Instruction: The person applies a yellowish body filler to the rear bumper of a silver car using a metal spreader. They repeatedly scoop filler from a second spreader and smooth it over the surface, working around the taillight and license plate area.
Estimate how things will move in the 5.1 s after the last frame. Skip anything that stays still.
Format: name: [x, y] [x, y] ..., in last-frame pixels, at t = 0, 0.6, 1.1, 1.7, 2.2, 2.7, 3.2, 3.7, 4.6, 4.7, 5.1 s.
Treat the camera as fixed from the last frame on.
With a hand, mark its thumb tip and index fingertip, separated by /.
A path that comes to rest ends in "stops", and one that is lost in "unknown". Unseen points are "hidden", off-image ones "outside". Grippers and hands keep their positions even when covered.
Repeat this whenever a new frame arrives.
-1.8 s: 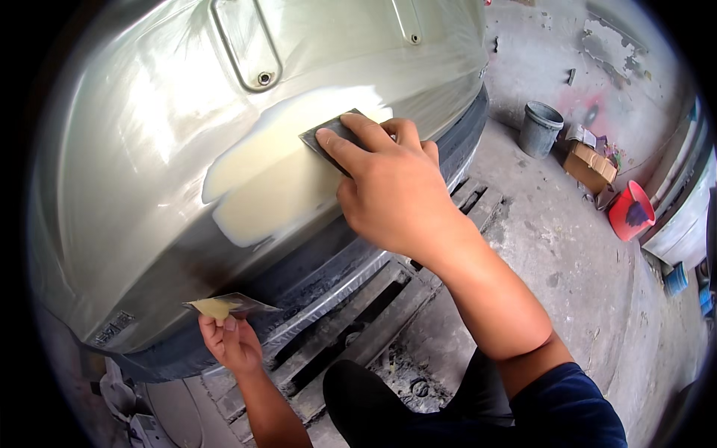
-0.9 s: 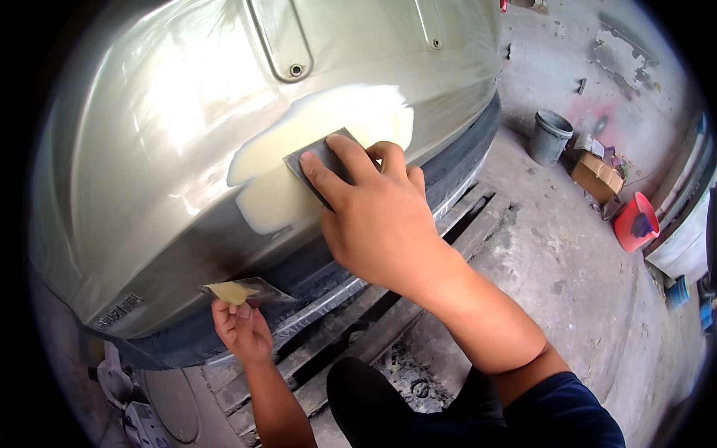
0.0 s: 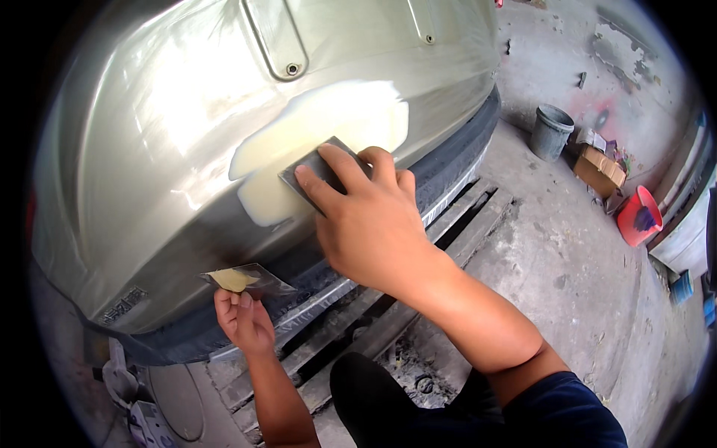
small metal spreader: [322, 172] [342, 251] [366, 130] [285, 181] [318, 160] [294, 264] [383, 144] [329, 174] [373, 275] [384, 290] [431, 242]
wide metal spreader with yellow filler: [249, 281] [244, 290] [224, 284] [222, 285] [223, 284] [232, 286] [228, 288] [226, 296] [289, 301] [296, 294] [257, 262]
left hand: [245, 297]/[233, 283] [248, 318]/[235, 296] [226, 303]/[211, 281] [226, 302]/[212, 283] [225, 305]/[210, 280] [237, 304]/[224, 282] [227, 307]/[214, 287] [228, 312]/[215, 292] [301, 321]/[284, 306] [312, 316]/[293, 298] [262, 298]/[243, 273]
right hand: [333, 217]/[310, 173] [364, 300]/[342, 263] [363, 157]/[367, 116] [278, 229]/[276, 174] [305, 196]/[318, 144] [318, 327]/[294, 271] [368, 174]/[387, 131] [318, 216]/[332, 163] [408, 321]/[379, 280] [419, 332]/[387, 291] [436, 288]/[424, 240]

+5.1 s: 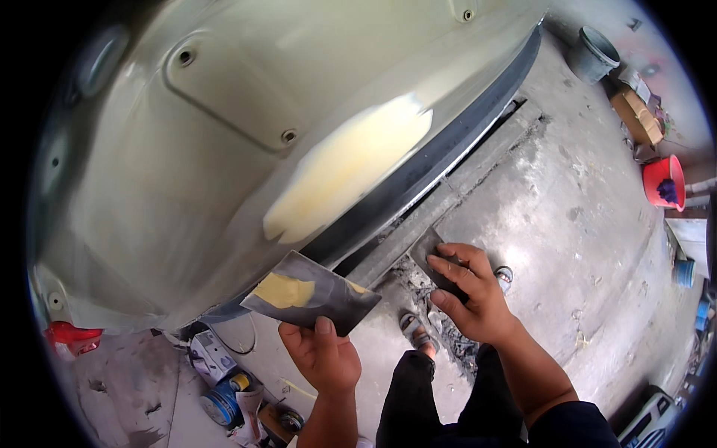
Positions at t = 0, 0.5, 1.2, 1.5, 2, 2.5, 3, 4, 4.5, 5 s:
small metal spreader: [438, 260] [414, 306] [418, 209] [391, 168] [393, 157] [382, 175] [371, 232] [345, 211] [379, 219] [331, 214]
wide metal spreader with yellow filler: [310, 295] [318, 317] [328, 337] [341, 349] [334, 345] [334, 344] [292, 310] [248, 312] [251, 308] [234, 323]
left hand: [322, 323]/[303, 306] [329, 348]/[310, 325] [329, 358]/[316, 341] [334, 367]/[330, 350] [327, 363]/[324, 345] [327, 359]/[324, 343] [287, 333]/[273, 293] [245, 330]/[229, 291] [246, 330]/[229, 289] [231, 343]/[215, 309]
right hand: [436, 297]/[432, 263] [419, 345]/[411, 321] [417, 252]/[418, 214] [393, 214]/[384, 175] [396, 205]/[384, 168] [382, 218]/[367, 181] [367, 288]/[359, 245] [328, 257]/[328, 208] [372, 263]/[372, 224] [311, 258]/[316, 210]

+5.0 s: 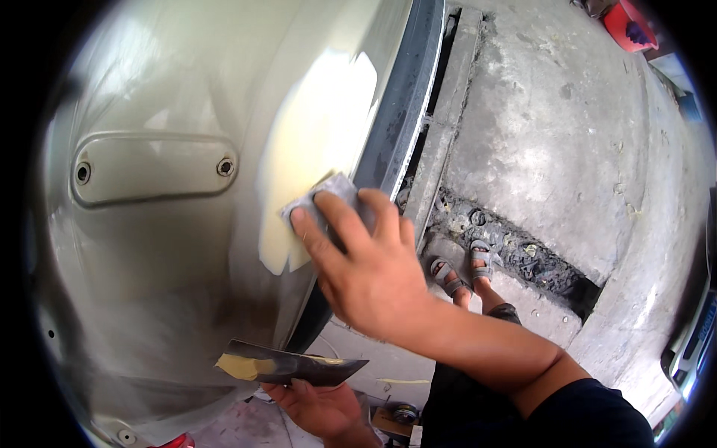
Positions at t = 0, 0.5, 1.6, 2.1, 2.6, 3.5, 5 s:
small metal spreader: [323, 211] [365, 133] [356, 146] [360, 324] [389, 302] [381, 297] [282, 245]
wide metal spreader with yellow filler: [291, 366] [284, 365] [291, 360] [312, 332] [316, 332] [315, 374] [375, 375]
left hand: [297, 388]/[266, 363] [290, 389]/[257, 363] [298, 381]/[268, 356] [325, 357]/[293, 329] [341, 361]/[304, 344] [342, 395]/[321, 381] [385, 392]/[368, 378]
right hand: [329, 265]/[305, 215] [369, 187]/[357, 130] [370, 206]/[343, 164] [411, 345]/[369, 323] [425, 335]/[399, 319] [399, 330]/[377, 314] [319, 278]/[281, 261]

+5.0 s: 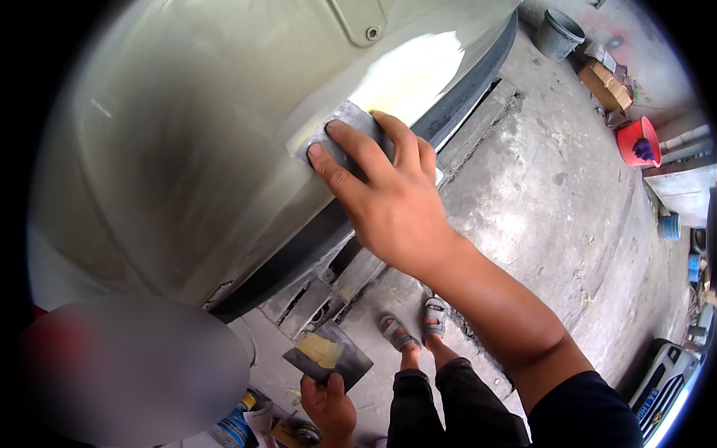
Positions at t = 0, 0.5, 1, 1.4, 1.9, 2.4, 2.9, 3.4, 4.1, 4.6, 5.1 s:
small metal spreader: [338, 139] [334, 156] [343, 229] [357, 195] [338, 177] [376, 305] [373, 266] [372, 188] [350, 177] [342, 170] [333, 165]
wide metal spreader with yellow filler: [327, 356] [329, 356] [298, 333] [278, 330] [284, 334] [289, 320] [290, 293] [287, 278] [275, 274] stops
left hand: [334, 378]/[319, 358] [336, 375]/[321, 358] [302, 359]/[278, 329] [287, 363]/[257, 325] [290, 359]/[261, 328] [292, 352]/[268, 315] [304, 327]/[273, 295] [286, 300]/[268, 280] [279, 285]/[263, 269] stops
right hand: [351, 190]/[328, 154] [354, 206]/[319, 169] [365, 291]/[337, 258] [375, 253]/[352, 219] [351, 219]/[329, 180] [393, 343]/[372, 318] [392, 314]/[375, 285] [379, 230]/[372, 201] [352, 204]/[342, 184] [351, 202]/[339, 181] [345, 199]/[329, 177]

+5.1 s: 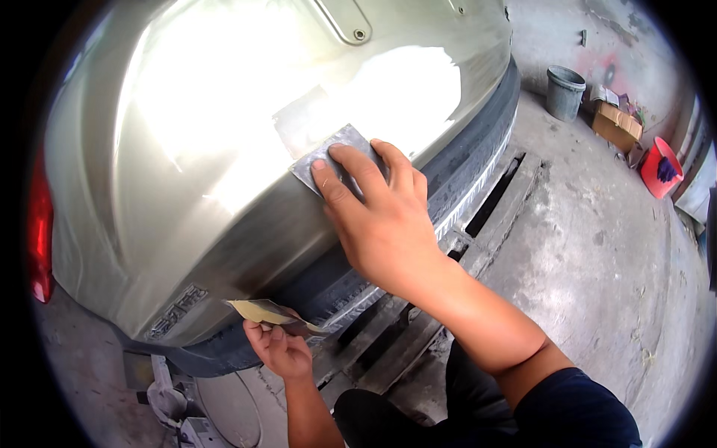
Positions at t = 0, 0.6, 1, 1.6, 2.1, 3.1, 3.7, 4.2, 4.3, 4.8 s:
small metal spreader: [334, 162] [354, 199] [366, 212] [367, 216] [372, 211] [351, 201] [340, 178] [332, 182] [324, 178] [353, 212]
right hand: [350, 212]/[327, 171] [368, 237]/[348, 207] [376, 249]/[360, 218] [369, 247]/[357, 217] [380, 245]/[364, 213] [358, 236]/[343, 205] [352, 223]/[333, 183] [347, 228]/[324, 188] [341, 224]/[318, 183] [362, 248]/[343, 217]

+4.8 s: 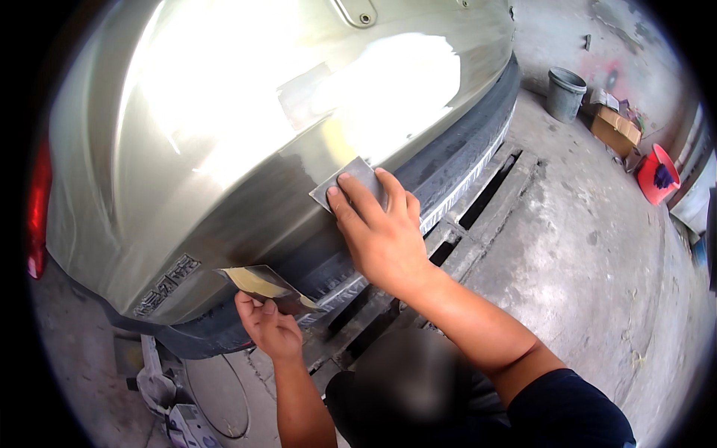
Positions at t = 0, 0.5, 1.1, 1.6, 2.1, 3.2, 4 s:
small metal spreader: [348, 188] [360, 225] [372, 129] [330, 173] [328, 157] [342, 145] [375, 278]
wide metal spreader with yellow filler: [269, 289] [274, 288] [256, 286] [257, 292] [260, 290] [258, 293] [298, 288]
left hand: [266, 304]/[253, 281] [272, 311]/[261, 290] [252, 306]/[241, 285] [253, 307]/[248, 287] [255, 306]/[250, 285] [256, 306]/[248, 281] [292, 308]/[282, 288]
right hand: [357, 225]/[339, 192] [374, 276]/[361, 234] [362, 166]/[371, 121] [332, 206]/[332, 159] [327, 190]/[334, 143] [330, 183]/[337, 137] [401, 324]/[377, 291]

